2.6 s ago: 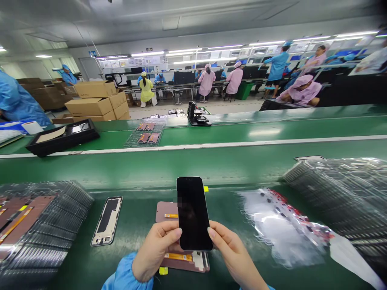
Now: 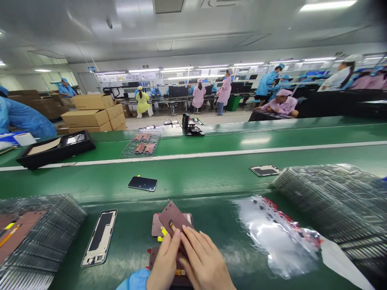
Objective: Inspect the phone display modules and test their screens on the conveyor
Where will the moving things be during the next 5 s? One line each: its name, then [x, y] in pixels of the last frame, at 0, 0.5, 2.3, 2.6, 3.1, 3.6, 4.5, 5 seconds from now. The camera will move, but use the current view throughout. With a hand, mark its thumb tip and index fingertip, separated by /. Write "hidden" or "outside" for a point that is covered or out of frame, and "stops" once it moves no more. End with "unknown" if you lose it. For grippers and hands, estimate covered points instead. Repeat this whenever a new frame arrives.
copper-backed display module: [178, 226] [192, 254] [192, 238] [186, 225] [215, 225] [251, 213] [249, 224] [223, 258]
phone frame with black and white interior: [265, 171] [265, 171] [265, 171] [265, 171] [265, 171] [225, 167] [196, 210] [212, 262]
left hand: [179, 232]/[182, 225] [188, 241]/[193, 236] [182, 207]/[185, 214] [174, 201]/[177, 203] [197, 197]/[200, 205] [215, 176]/[210, 172] [170, 198]/[167, 184] [177, 273]/[182, 226]
right hand: [189, 255]/[182, 235] [203, 228]/[196, 224] unknown

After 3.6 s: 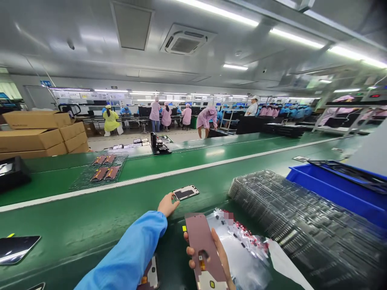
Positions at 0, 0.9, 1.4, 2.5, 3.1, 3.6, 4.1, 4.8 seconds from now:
copper-backed display module: [204, 252] [202, 262] outside outside outside outside outside outside
phone frame with black and white interior: [186, 193] outside hidden hidden hidden hidden hidden hidden
left hand: [181, 201]/[177, 196] [121, 251]/[124, 225] outside outside outside/[142, 289] outside outside outside
right hand: [211, 229]/[185, 236] [212, 241]/[199, 228] outside/[172, 289] outside outside outside outside outside

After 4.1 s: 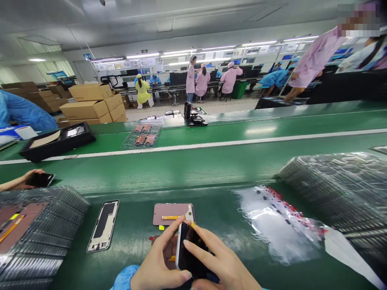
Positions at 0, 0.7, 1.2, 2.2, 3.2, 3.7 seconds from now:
copper-backed display module: [196, 256] [193, 252] [179, 234] [192, 208] stops
phone frame with black and white interior: [181, 258] [179, 254] [179, 234] [192, 208] stops
left hand: [189, 281]/[184, 220] [184, 273]/[182, 216] [162, 201]/[174, 202] [187, 241]/[184, 254] [188, 241]/[187, 260] [184, 238]/[187, 258]
right hand: [195, 288]/[185, 243] [187, 285]/[184, 239] [198, 235]/[186, 244] [202, 240]/[193, 221] [211, 232]/[195, 227] [203, 234]/[193, 227]

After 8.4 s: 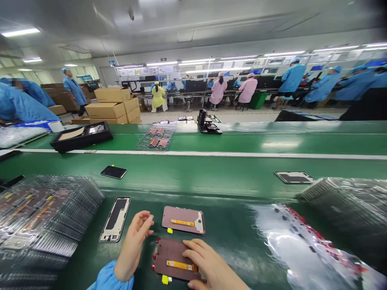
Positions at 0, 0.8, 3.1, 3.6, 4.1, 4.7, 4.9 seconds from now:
copper-backed display module: [178, 259] [190, 230] [189, 212] [215, 217] [249, 223] [256, 221] [261, 224]
phone frame with black and white interior: [294, 177] [294, 177] [294, 177] [294, 177] [294, 177] [221, 165] [209, 166]
clear protective film with red tabs: hidden hidden outside [282, 233] [301, 236] hidden hidden
left hand: [153, 216]/[149, 215] [186, 227]/[186, 213] [186, 192]/[187, 195] unknown
right hand: outside/[183, 259] [195, 251]/[201, 224] outside [307, 226]/[314, 231] [261, 211]/[226, 215] [268, 207]/[236, 206] [269, 209]/[242, 204]

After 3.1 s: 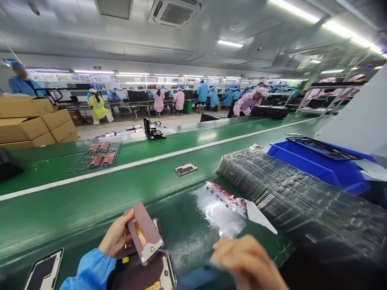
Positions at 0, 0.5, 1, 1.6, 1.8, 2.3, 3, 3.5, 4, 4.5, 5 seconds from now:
copper-backed display module: [144, 233] [165, 223] [187, 212] [196, 207] [197, 209] [180, 233] [141, 270] [134, 280] [132, 279] [134, 278] [137, 276]
phone frame with black and white interior: [186, 169] [186, 169] [186, 169] [165, 169] [152, 175] [103, 283] [94, 285] outside outside [100, 288] [110, 284]
clear protective film with red tabs: [197, 276] [214, 209] [217, 209] hidden hidden hidden hidden hidden hidden hidden hidden
right hand: [229, 261]/[218, 261] [223, 197]/[227, 198] [194, 201]/[174, 217] [200, 194]/[182, 204] [199, 196]/[184, 200] [193, 237]/[182, 211] outside/[150, 257] outside/[147, 261] outside/[146, 263] outside/[145, 265] outside/[144, 269]

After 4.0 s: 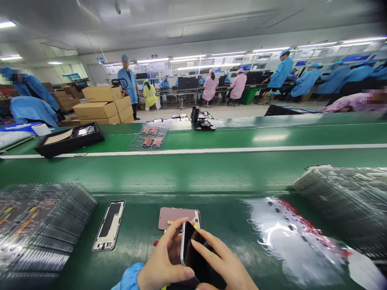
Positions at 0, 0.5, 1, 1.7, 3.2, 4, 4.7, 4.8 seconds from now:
copper-backed display module: [202, 259] [203, 259] [204, 259] [200, 247] [200, 210] [160, 176] [149, 176] [149, 176]
phone frame with black and white interior: [186, 258] [186, 257] [190, 256] [203, 247] [201, 210] [160, 176] [149, 176] [149, 176]
copper-backed display module: [189, 255] [189, 255] [189, 255] [189, 255] [189, 255] [177, 263] [187, 227] [194, 240]
left hand: [191, 279]/[191, 220] [193, 280]/[189, 220] outside/[190, 226] [177, 213]/[187, 213] [193, 241]/[186, 258] [153, 167]/[153, 167] [191, 229]/[193, 222] unknown
right hand: [198, 288]/[193, 243] [199, 288]/[192, 244] outside/[191, 247] [209, 252]/[206, 216] [220, 236]/[202, 230] outside/[183, 264] [197, 255]/[192, 233] [198, 255]/[196, 231]

